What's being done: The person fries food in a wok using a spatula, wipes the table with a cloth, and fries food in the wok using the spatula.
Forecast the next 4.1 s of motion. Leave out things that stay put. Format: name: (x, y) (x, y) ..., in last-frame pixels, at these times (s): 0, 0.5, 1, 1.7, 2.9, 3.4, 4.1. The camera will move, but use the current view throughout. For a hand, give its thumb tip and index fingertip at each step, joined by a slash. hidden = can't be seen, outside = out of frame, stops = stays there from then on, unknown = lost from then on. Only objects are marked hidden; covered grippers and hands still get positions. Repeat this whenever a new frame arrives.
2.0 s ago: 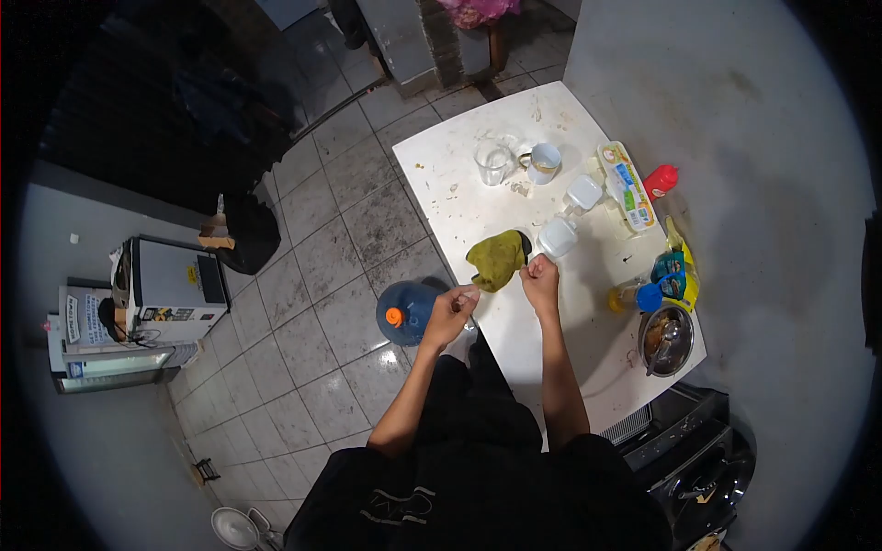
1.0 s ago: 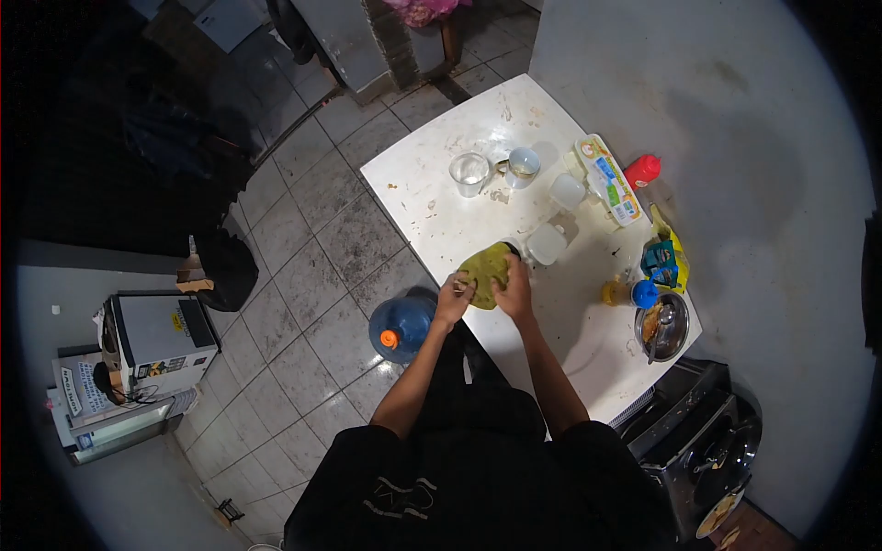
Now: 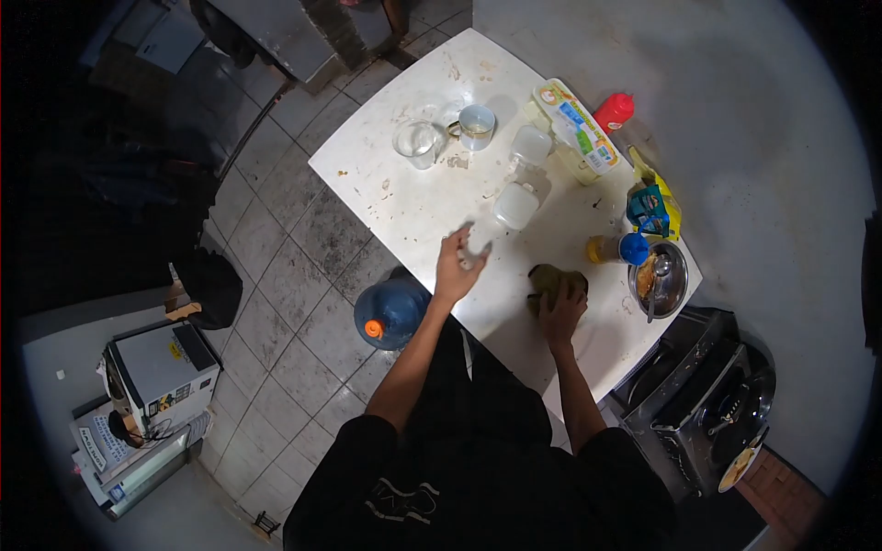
olive green cloth: (554, 285) (557, 279) (526, 215) (512, 258) (402, 269) (569, 327) (565, 312)
small plastic container with white lid: (515, 205) (518, 202) (424, 238) (376, 262) (352, 264) (497, 241) (510, 232)
left hand: (486, 253)/(468, 229) (527, 226)/(516, 180) (439, 245)/(406, 215) (390, 268)/(354, 244) (370, 270)/(333, 249) (505, 253)/(489, 211) (574, 295)/(573, 276)
right hand: (545, 295)/(564, 276) (545, 293)/(562, 266) (517, 224)/(535, 193) (516, 271)/(528, 242) (392, 287)/(386, 278) (565, 347)/(593, 332) (585, 392)/(594, 385)

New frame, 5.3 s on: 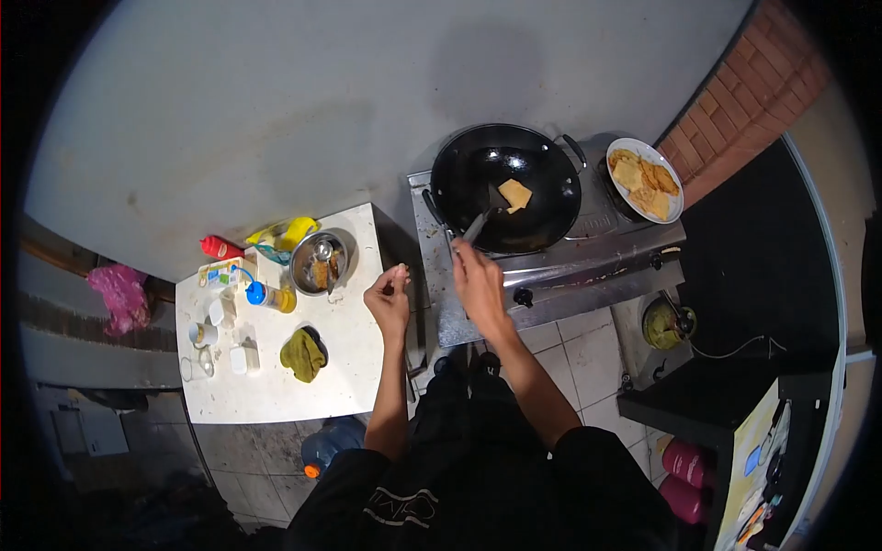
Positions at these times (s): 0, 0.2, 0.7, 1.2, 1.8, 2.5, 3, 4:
slotted spatula: (478, 225) (506, 205) (522, 190) (534, 179) (511, 182) (506, 180) (533, 194) (535, 201)
left hand: (400, 267)/(402, 266) (410, 248)/(414, 247) (424, 209)/(425, 213) (442, 232)/(437, 230) (388, 283)/(388, 288) (417, 251)/(422, 259) (432, 214)/(419, 209) (433, 207)/(423, 214)
right hand: (457, 259)/(457, 243) (494, 226)/(499, 210) (534, 183)/(544, 178) (557, 158)/(563, 154) (516, 149)/(521, 148) (514, 154)/(520, 159) (561, 178)/(559, 181) (556, 194)/(556, 196)

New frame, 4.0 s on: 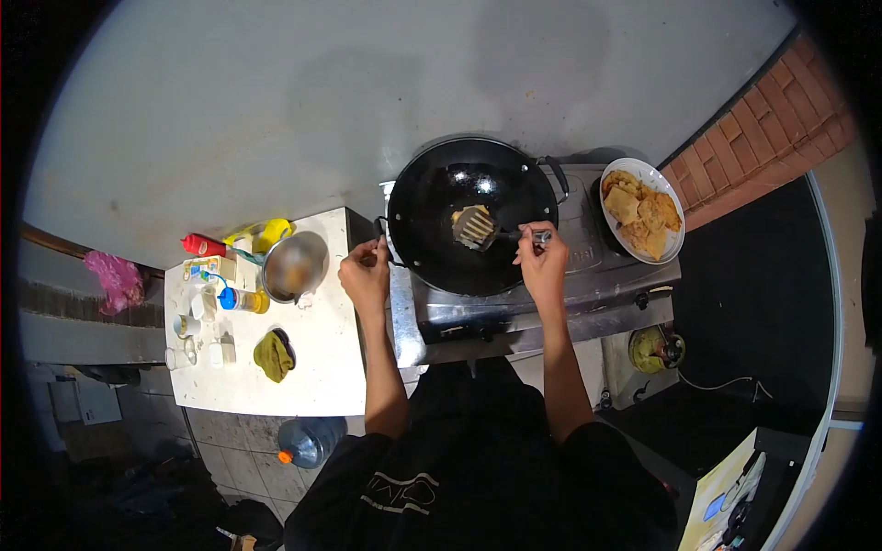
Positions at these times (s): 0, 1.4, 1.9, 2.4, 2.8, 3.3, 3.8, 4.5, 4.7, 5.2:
square battered fritter: (471, 223) (460, 224) (465, 222) (465, 222) (464, 224) (463, 224) (461, 224) (461, 224) (454, 222) (452, 219)
right hand: (522, 231)/(522, 233) (528, 222)/(525, 223) (517, 234)/(518, 237) (519, 232)/(521, 235) (530, 234)/(529, 235) (520, 226)/(521, 230) (541, 210)/(542, 214) (528, 199)/(534, 203) (530, 202)/(531, 207) (526, 211)/(522, 217)

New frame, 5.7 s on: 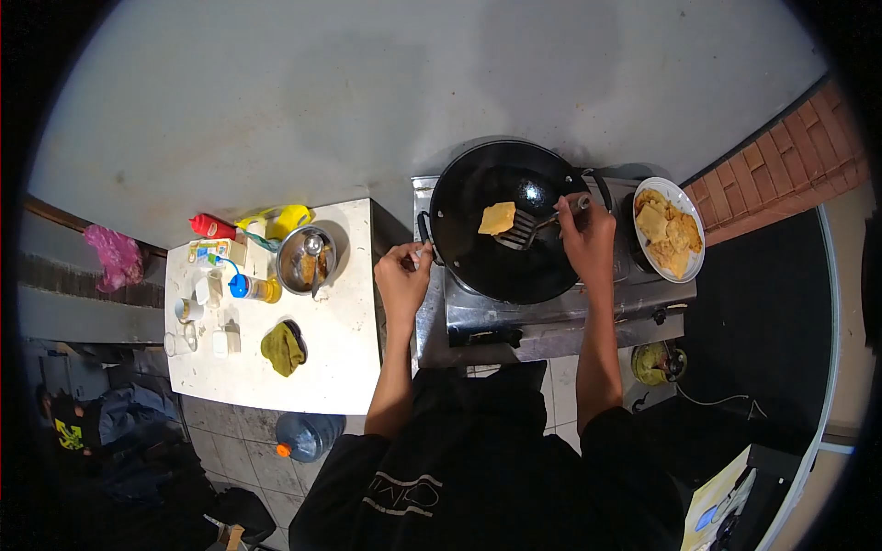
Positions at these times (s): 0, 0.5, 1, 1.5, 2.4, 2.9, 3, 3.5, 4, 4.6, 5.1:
slotted spatula: (539, 223) (528, 205) (537, 235) (539, 236) (539, 240) (540, 242) (540, 242) (540, 240) (551, 237) (551, 234) (555, 231)
square battered fritter: (498, 218) (476, 211) (509, 231) (510, 233) (512, 233) (513, 235) (514, 235) (513, 232) (520, 232) (519, 236) (524, 231)
right hand: (561, 203)/(564, 208) (556, 189)/(559, 197) (567, 228)/(565, 234) (569, 229)/(564, 234) (568, 235)/(567, 240) (566, 238)/(567, 243) (566, 238)/(567, 243) (566, 238)/(567, 244) (573, 230)/(574, 235) (574, 220)/(572, 227) (578, 217)/(576, 223)

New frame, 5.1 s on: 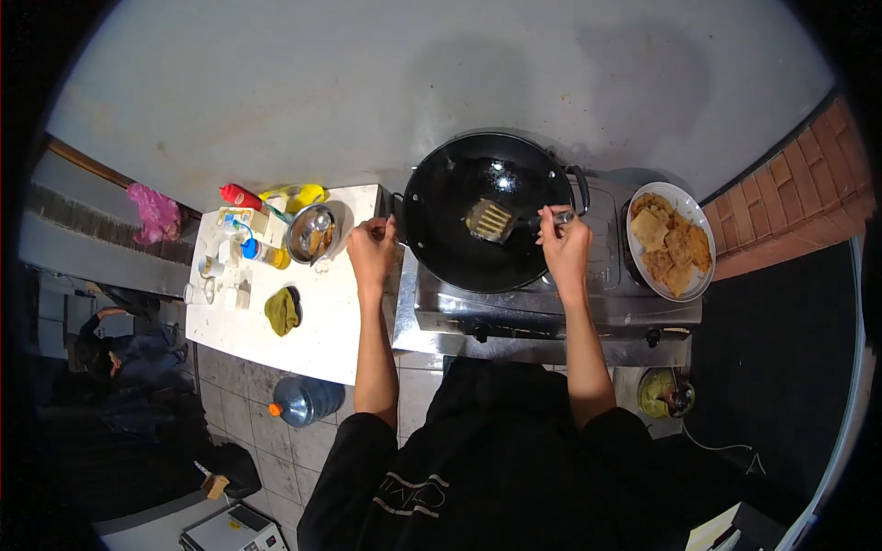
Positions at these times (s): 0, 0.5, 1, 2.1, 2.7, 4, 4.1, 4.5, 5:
right hand: (544, 209)/(544, 216) (538, 207)/(538, 214) (546, 201)/(548, 208) (538, 203)/(540, 210) (547, 208)/(548, 215) (543, 208)/(546, 215) (546, 206)/(548, 211) (539, 208)/(539, 214) (535, 225)/(533, 234)

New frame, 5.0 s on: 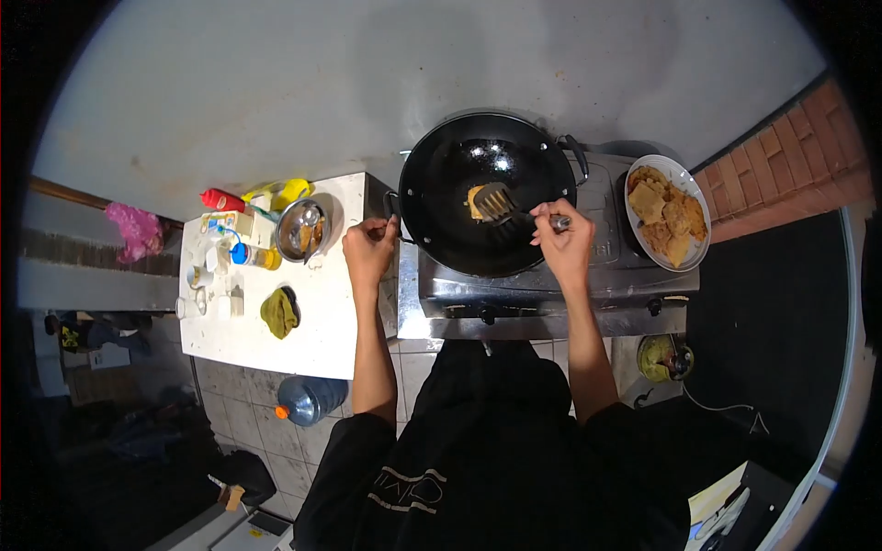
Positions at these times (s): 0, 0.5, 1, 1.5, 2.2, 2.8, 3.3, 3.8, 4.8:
right hand: (540, 207)/(539, 215) (524, 216)/(531, 229) (525, 215)/(534, 230) (527, 206)/(535, 221) (518, 217)/(527, 230) (525, 211)/(532, 225) (540, 210)/(546, 224) (529, 208)/(537, 223) (541, 184)/(556, 194)

